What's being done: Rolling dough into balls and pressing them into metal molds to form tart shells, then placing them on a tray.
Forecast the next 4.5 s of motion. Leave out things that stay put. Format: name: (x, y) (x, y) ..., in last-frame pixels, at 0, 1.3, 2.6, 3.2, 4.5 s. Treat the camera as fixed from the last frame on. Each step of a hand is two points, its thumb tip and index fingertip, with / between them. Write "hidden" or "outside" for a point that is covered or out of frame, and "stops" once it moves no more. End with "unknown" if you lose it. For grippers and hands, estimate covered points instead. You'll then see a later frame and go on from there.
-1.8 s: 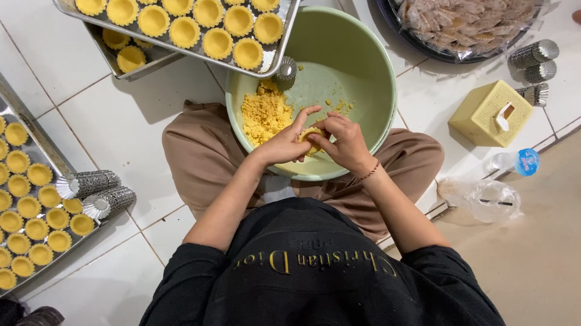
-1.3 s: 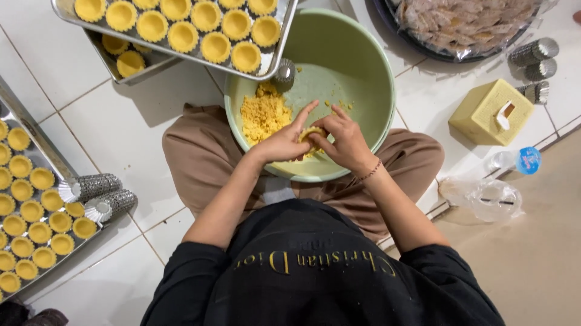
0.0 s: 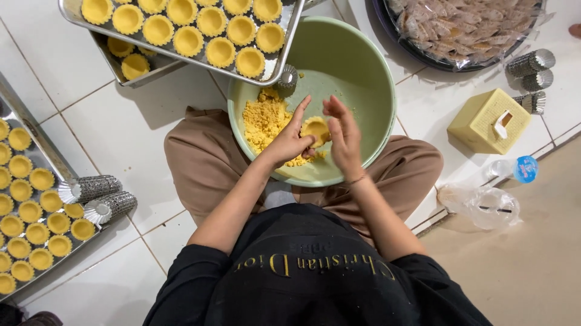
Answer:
fluted metal mold lined with dough: (315, 131) (315, 137) (309, 143) (305, 141) (308, 129)
left hand: (311, 138)/(310, 96) (310, 141)/(317, 114) (310, 142)/(315, 131) (309, 140)/(314, 125) (306, 138)/(305, 114)
right hand: (331, 118)/(329, 96) (318, 133)/(323, 109) (320, 125)/(324, 101) (315, 133)/(319, 101) (310, 130)/(318, 105)

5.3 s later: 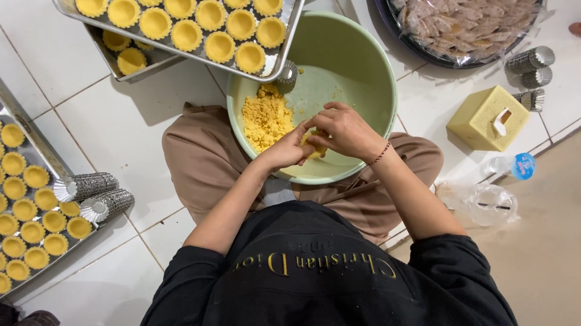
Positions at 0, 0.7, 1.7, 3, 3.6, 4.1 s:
fluted metal mold lined with dough: (314, 142) (311, 136) (310, 128) (324, 124) (324, 139) (322, 129)
left hand: (309, 146)/(320, 122) (309, 142)/(311, 103) (279, 104)/(308, 88) (326, 132)/(314, 79) (320, 146)/(331, 93) (303, 101)/(329, 88)
right hand: (308, 139)/(315, 127) (310, 132)/(314, 123) (306, 151)/(311, 103) (325, 120)/(330, 110) (322, 136)/(328, 121) (343, 112)/(341, 84)

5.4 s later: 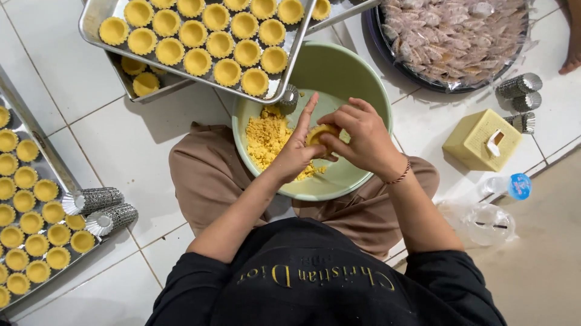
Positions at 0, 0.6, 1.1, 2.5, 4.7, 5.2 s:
large green plastic bowl: (312, 121) (312, 121) (312, 121) (312, 121) (345, 165) (319, 117)
left hand: (325, 147)/(312, 92) (327, 155)/(325, 96) (286, 107)/(314, 99) (284, 107)/(317, 101) (283, 165)/(276, 153) (251, 115)/(245, 106)
right hand: (319, 137)/(324, 122) (321, 142)/(326, 135) (315, 136)/(319, 121) (318, 160)/(321, 119) outside (319, 124)/(316, 122)

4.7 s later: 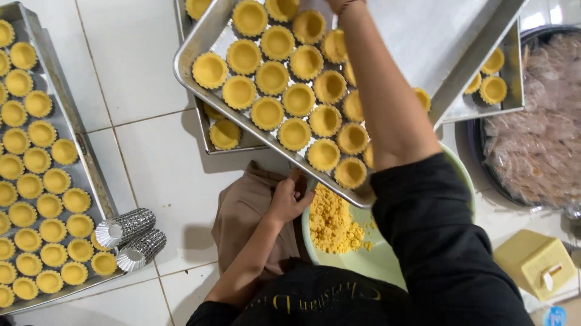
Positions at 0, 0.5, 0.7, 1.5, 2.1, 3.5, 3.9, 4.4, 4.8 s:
large green plastic bowl: (389, 213) (363, 150) (359, 146) (356, 143) (354, 146) (352, 138) (356, 136) (359, 135) (355, 132)
left hand: (315, 193)/(308, 179) (286, 134)/(280, 122) (281, 132)/(274, 121) (277, 131)/(272, 118) (274, 131)/(270, 121) (276, 126)/(270, 115) (276, 128)/(273, 117) (280, 126)/(278, 119) (276, 123)/(272, 115)
right hand: (368, 12)/(371, 9) (356, 149)/(351, 144) (322, 136)/(315, 126) (348, 117)/(343, 104) (343, 155)/(342, 145) (354, 165)/(364, 152) (322, 190)/(336, 182) (323, 195)/(332, 203) (324, 202)/(323, 199)

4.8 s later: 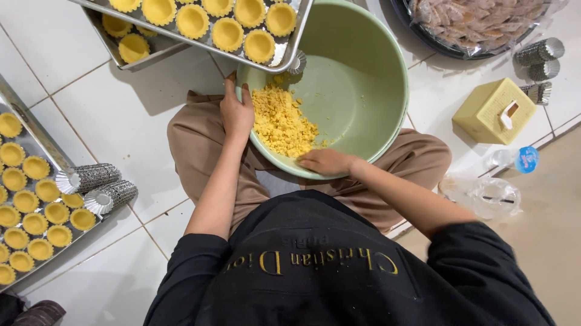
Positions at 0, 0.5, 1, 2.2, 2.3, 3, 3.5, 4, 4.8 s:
large green plastic bowl: (322, 89) (318, 89) (318, 89) (318, 99) (317, 100) (318, 98) stops
yellow dough ball: hidden (332, 142) (332, 127) (298, 164) (297, 164) (313, 166) (316, 162) (335, 128) (321, 114)
fluted metal tart mold: hidden hidden hidden hidden hidden (292, 67) (297, 58) (304, 91) (320, 112)
left hand: (240, 87)/(235, 80) (250, 107)/(238, 84) (341, 127)/(332, 92) (304, 87)/(292, 60) (297, 85)/(290, 64) (294, 83)/(286, 60) (303, 71)/(285, 52) (313, 103)/(303, 75) (316, 121)/(317, 100)
right hand: (300, 162)/(301, 161) (328, 128)/(326, 138) (343, 107)/(324, 121) (287, 168)/(298, 173) (286, 167)/(303, 174) (308, 177)/(304, 165) (308, 173)/(305, 161) (328, 143)/(330, 118) (325, 121)/(323, 103)

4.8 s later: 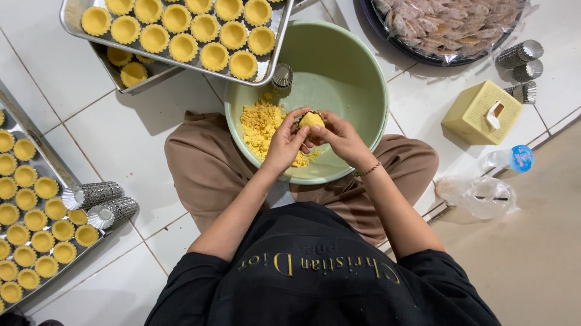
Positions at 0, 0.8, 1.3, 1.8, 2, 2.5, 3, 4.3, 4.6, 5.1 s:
yellow dough ball: (311, 121) (311, 131) (314, 136) (313, 131) (313, 136) (313, 141) (313, 140) (315, 131) (314, 138) (318, 133)
fluted metal tart mold: (310, 120) (311, 134) (314, 136) (314, 134) (313, 136) (313, 137) (313, 136) (315, 135) stops
left hand: (307, 128)/(307, 110) (304, 141)/(307, 117) (308, 149)/(309, 117) (303, 142)/(308, 115) (303, 142)/(311, 115) (303, 142)/(312, 104) (303, 146)/(312, 110) (309, 138)/(315, 122) (307, 144)/(309, 114) (306, 143)/(311, 116)
right hand: (314, 128)/(313, 112) (314, 141)/(309, 129) (317, 144)/(313, 127) (315, 137)/(310, 129) (318, 139)/(315, 130) (318, 140)/(316, 130) (318, 147)/(319, 129) (316, 131)/(320, 129) (321, 142)/(315, 126) (325, 135)/(320, 126)

